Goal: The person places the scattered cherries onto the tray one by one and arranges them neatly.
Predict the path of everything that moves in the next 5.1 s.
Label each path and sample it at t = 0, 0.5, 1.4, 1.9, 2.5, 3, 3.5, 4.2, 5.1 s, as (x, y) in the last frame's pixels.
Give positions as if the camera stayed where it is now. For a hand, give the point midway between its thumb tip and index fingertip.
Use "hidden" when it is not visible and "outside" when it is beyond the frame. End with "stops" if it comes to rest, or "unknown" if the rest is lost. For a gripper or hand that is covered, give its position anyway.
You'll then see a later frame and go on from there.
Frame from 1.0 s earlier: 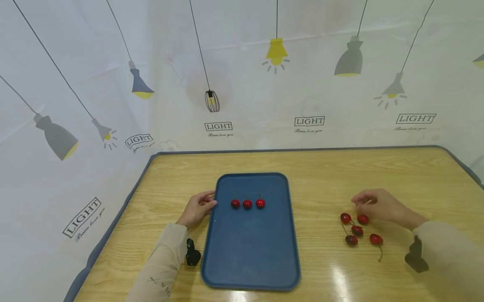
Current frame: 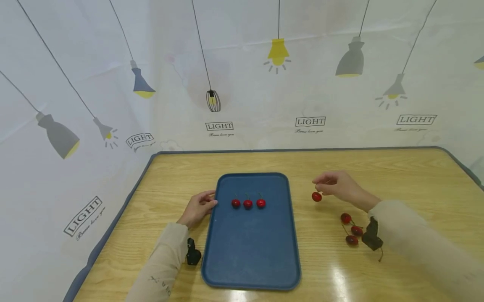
red cherry with stem: (317, 196) (292, 196) (276, 202) stops
right hand: (312, 182) (287, 182) (271, 188) (271, 191) (272, 191) (271, 191) (271, 191) (277, 187) (327, 202)

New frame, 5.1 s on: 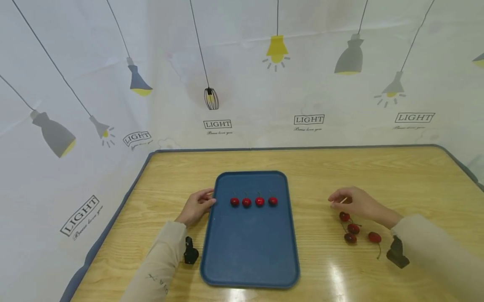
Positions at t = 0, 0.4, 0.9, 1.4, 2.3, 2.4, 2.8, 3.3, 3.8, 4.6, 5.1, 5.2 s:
red cherry with stem: (353, 228) (353, 228) (353, 228) (353, 228) (352, 228) (350, 227) (345, 225) (342, 222) (345, 218) (338, 215) (330, 213) (328, 212)
right hand: (326, 200) (339, 203) (353, 214) (353, 221) (348, 222) (348, 222) (348, 223) (347, 220) (345, 208) (336, 201) (324, 202) (320, 201)

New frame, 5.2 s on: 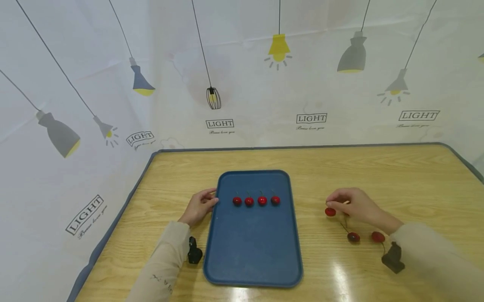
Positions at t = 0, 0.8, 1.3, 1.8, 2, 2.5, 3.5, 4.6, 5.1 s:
red cherry with stem: (330, 211) (303, 216) (282, 218) (275, 221) (270, 222) (250, 225) (236, 226) (234, 225) (233, 223)
right hand: (323, 201) (291, 203) (278, 204) (273, 207) (268, 207) (247, 210) (236, 212) stops

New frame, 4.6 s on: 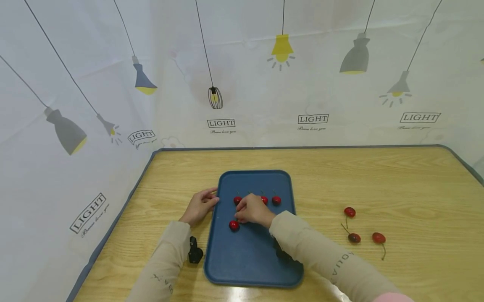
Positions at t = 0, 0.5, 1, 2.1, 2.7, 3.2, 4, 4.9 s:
red cherry with stem: (349, 212) (349, 212) (349, 212) hidden (349, 205) (348, 202) hidden (328, 209)
right hand: (237, 212) (237, 211) (252, 207) (339, 205) (340, 204) (335, 199) (327, 199) (318, 197)

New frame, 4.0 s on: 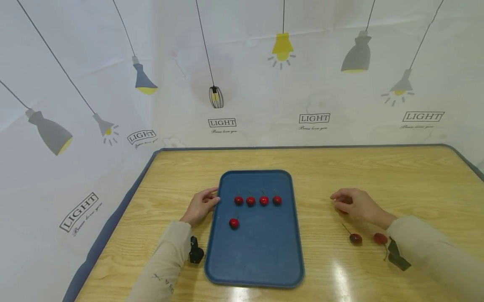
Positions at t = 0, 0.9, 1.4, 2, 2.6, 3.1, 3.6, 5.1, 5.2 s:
red cherry with stem: hidden (329, 209) (314, 211) (275, 218) (257, 222) (251, 225) stops
right hand: (329, 198) (319, 197) (304, 197) (268, 205) (253, 207) (250, 211) stops

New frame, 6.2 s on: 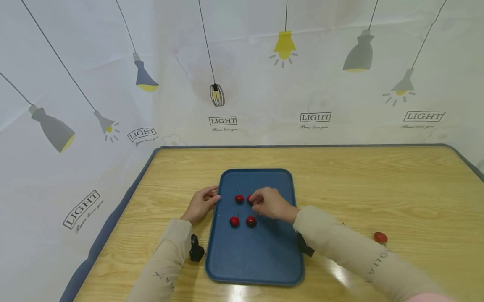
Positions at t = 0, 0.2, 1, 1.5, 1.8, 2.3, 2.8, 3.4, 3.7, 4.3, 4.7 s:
dark red cherry with stem: (356, 237) (356, 237) (356, 237) (356, 237) (356, 237) (360, 234) (358, 227) (347, 227) (336, 228) (310, 221) (286, 221)
right hand: (252, 202) (262, 198) (325, 206) (338, 219) (338, 221) (337, 221) (337, 212) (331, 209) (323, 208) (298, 205) (276, 204)

